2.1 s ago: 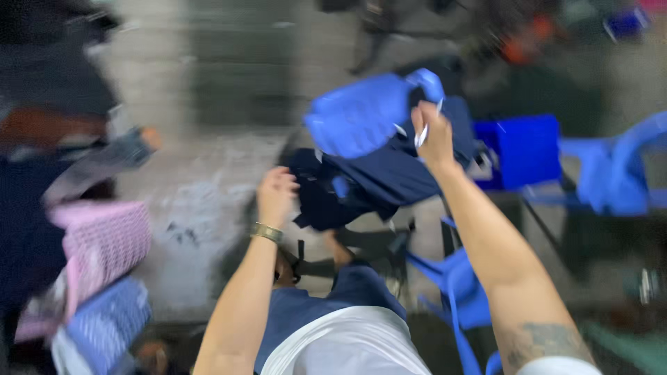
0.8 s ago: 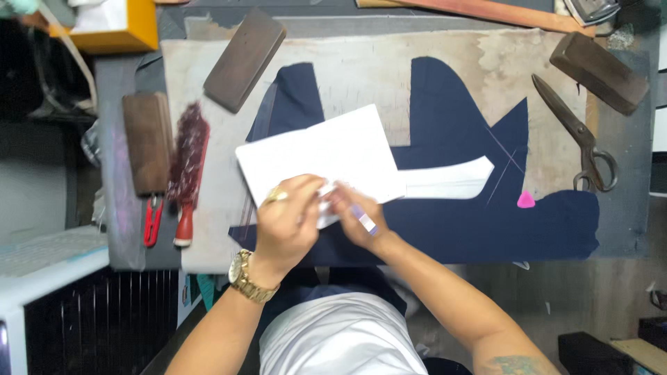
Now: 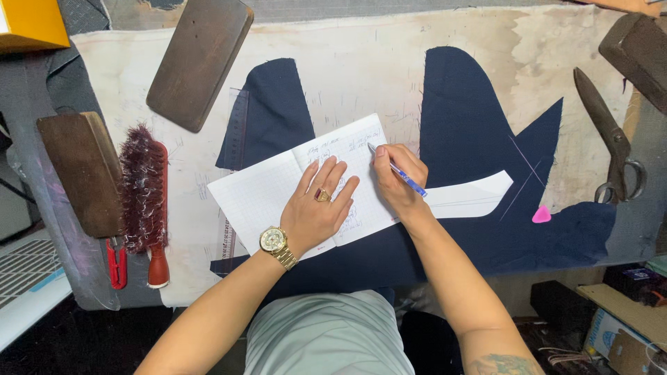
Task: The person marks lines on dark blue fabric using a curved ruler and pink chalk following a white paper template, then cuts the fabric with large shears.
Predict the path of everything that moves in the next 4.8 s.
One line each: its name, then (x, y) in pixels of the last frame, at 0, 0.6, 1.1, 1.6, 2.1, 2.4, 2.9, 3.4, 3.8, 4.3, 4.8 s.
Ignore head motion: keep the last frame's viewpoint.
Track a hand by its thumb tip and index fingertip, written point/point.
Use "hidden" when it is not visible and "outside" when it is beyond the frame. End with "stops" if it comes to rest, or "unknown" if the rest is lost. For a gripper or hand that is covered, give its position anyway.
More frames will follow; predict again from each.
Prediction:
blue ballpoint pen: (399, 172) (399, 170) (400, 171) (401, 171) (400, 170) (401, 168) (401, 168) (402, 168) (406, 167) (426, 173) (459, 168)
notebook with yellow cartoon cover: (306, 195) (306, 193) (306, 193) (306, 193) (305, 192) (306, 193) (306, 192) (306, 193) (306, 192) (304, 188) (321, 197)
left hand: (351, 197)/(358, 178) (352, 197)/(357, 177) (351, 197)/(357, 177) (351, 197)/(357, 177) (351, 196)/(356, 176) (351, 196)/(356, 176) (350, 196)/(356, 176) (351, 196)/(356, 176) (351, 196)/(357, 176) (345, 199)/(343, 191) (270, 221)/(273, 210)
right hand: (379, 147)/(373, 159) (383, 143)/(375, 156) (384, 144)/(376, 156) (386, 142)/(378, 154) (387, 142)/(378, 152) (388, 140)/(380, 151) (390, 140)/(380, 152) (392, 140)/(382, 152) (393, 139)/(383, 151) (414, 147)/(403, 147) (394, 157)/(411, 140)

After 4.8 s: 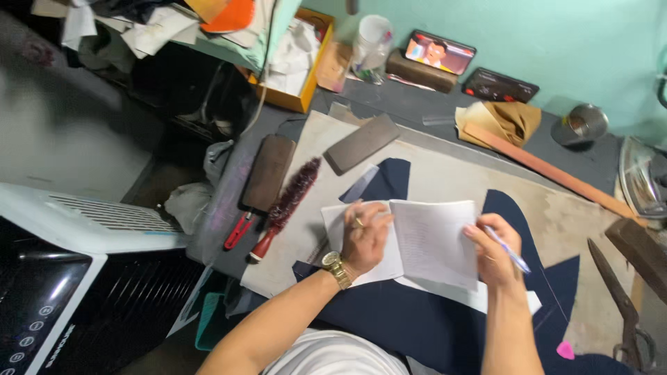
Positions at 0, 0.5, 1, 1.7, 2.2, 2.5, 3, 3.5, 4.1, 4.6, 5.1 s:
blue ballpoint pen: (504, 248) (389, 144) (257, 63) (331, 51) hidden hidden hidden hidden hidden hidden hidden
notebook with yellow cartoon cover: (401, 242) (326, 146) outside outside outside outside outside outside hidden hidden hidden
left hand: (384, 224)/(392, 217) (251, 201)/(278, 178) outside (328, 51)/(330, 53) (320, 120)/(322, 114) (179, 84)/(183, 87) outside outside unknown
right hand: (462, 228)/(475, 223) (356, 116)/(368, 112) (211, 45)/(221, 72) (369, 175)/(385, 171) (499, 317)/(499, 316) (478, 268)/(481, 264) (436, 248)/(441, 244) (410, 233)/(417, 228) (425, 256)/(429, 253) (469, 302)/(471, 297) (555, 342)/(567, 338)

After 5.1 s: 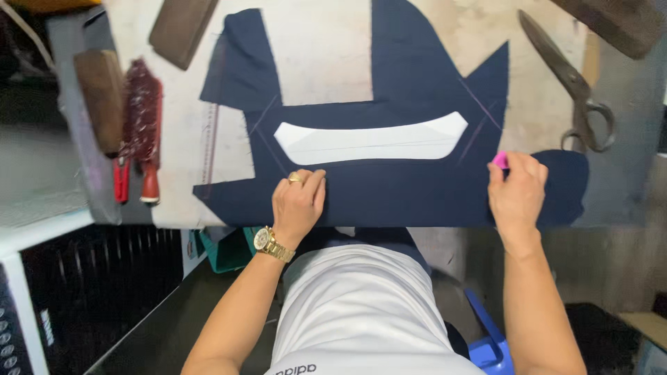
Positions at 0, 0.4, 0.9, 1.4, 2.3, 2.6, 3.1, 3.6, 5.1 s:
pink tailor's chalk: (500, 160) (510, 162) (495, 165) (482, 167) (474, 166) (462, 163) (418, 147) (328, 155) (537, 78)
clear curved ruler: (77, 130) (77, 130) (77, 130) (77, 130) (94, 124) (88, 117) outside (387, 129) (424, 154)
left hand: (322, 179)/(324, 174) (212, 170)/(214, 162) (209, 155)/(197, 149) (199, 152)/(189, 146) (116, 167)/(101, 174) (110, 173)/(98, 171) (16, 324)/outside (243, 229)/(250, 209) (376, 170)/(371, 163)
right hand: (492, 166)/(504, 157) (497, 162)/(503, 168) (488, 165)/(484, 168) (476, 168)/(475, 166) (469, 168)/(468, 165) (455, 163)/(455, 161) (410, 151)/(407, 146) (320, 158)/(312, 150) (532, 80)/(534, 82)

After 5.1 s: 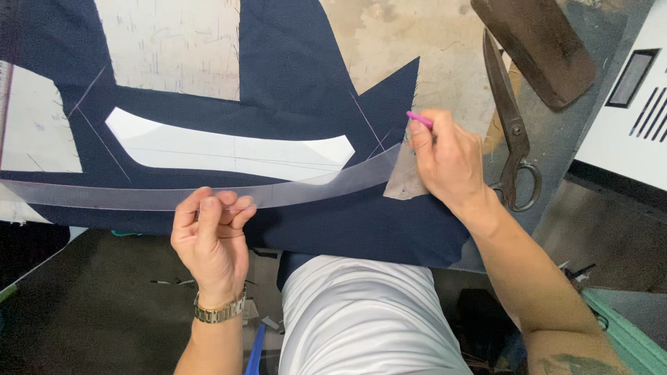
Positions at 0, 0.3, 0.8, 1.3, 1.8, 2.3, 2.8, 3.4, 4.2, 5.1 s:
pink tailor's chalk: (420, 120) (439, 101) (437, 50) (435, 37) (526, 59) (489, 82) (480, 89) stops
clear curved ruler: (266, 195) (262, 194) (266, 157) (294, 158) (307, 140) (291, 147) (292, 154) (284, 151) (279, 144) (276, 146)
left hand: (210, 200)/(207, 190) (197, 198)/(182, 182) (189, 162)/(203, 177) (294, 167)/(297, 151) (281, 160)/(289, 147) (278, 158)/(289, 148) (287, 164)/(298, 154) (283, 156)/(301, 150) (280, 149)/(298, 144) (275, 151)/(296, 144)
right hand: (414, 121)/(418, 123) (435, 106)/(435, 107) (432, 57)/(441, 52) (430, 43)/(438, 48) (525, 60)/(521, 61) (484, 84)/(479, 86) (477, 91)/(475, 92) (472, 95)/(470, 96) (470, 92)/(468, 94) (470, 90)/(469, 94)

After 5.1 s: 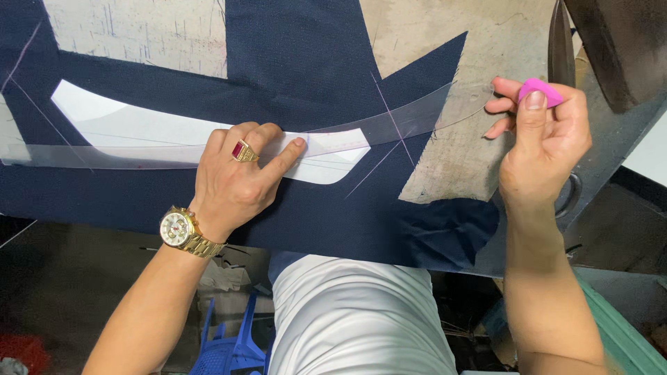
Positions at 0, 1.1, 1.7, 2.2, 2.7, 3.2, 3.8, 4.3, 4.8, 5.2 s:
pink tailor's chalk: (540, 92) (534, 90) (379, 163) (377, 164) (379, 165) (382, 160) (363, 117) (372, 112) (486, 111) (455, 166)
clear curved ruler: (279, 149) (278, 147) (276, 146) (276, 146) (275, 145) (270, 145) (264, 145) (264, 145) (246, 154) (246, 154)
left hand: (277, 150)/(303, 144) (277, 150)/(303, 140) (276, 151)/(301, 140) (276, 151)/(300, 142) (276, 152)/(299, 144) (350, 155)/(364, 137) (348, 156)/(364, 136) (350, 154)/(365, 136) (225, 68)/(241, 42) outside
right hand: (535, 91)/(528, 93) (529, 90)/(524, 90) (375, 164)/(374, 154) (374, 164)/(374, 156) (374, 165)/(374, 151) (371, 161)/(377, 156) (369, 120)/(359, 106) (379, 111)/(366, 103) (482, 124)/(482, 107) (449, 173)/(455, 163)

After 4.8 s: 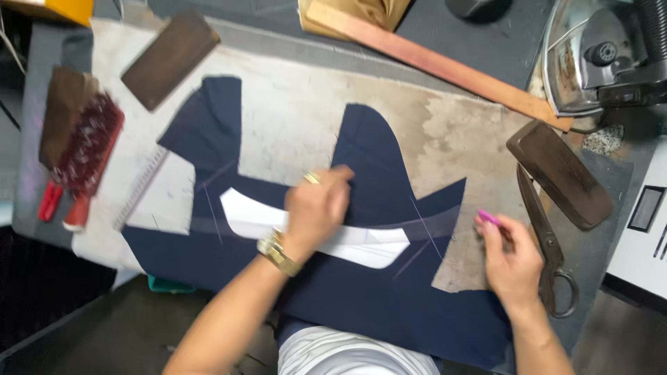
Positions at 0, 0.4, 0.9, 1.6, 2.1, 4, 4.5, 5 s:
pink tailor's chalk: (489, 219) (474, 253) (468, 267) (487, 245) (519, 225) hidden hidden (511, 319)
clear curved ruler: (331, 237) (331, 237) (331, 237) (349, 237) (347, 237) hidden hidden hidden
clear straight ruler: (154, 167) (154, 167) (154, 167) (154, 167) (154, 167) (181, 134) (307, 139) (412, 162)
left hand: (340, 186)/(350, 175) outside outside (320, 244)/(335, 236) (318, 239)/(333, 236) (164, 169)/(148, 164) (262, 134)/(272, 135) (421, 181)/(428, 172)
right hand: (487, 227)/(486, 216) (469, 257)/(473, 251) (463, 271)/(469, 270) (486, 248)/(487, 243) (517, 230)/(516, 224) unknown

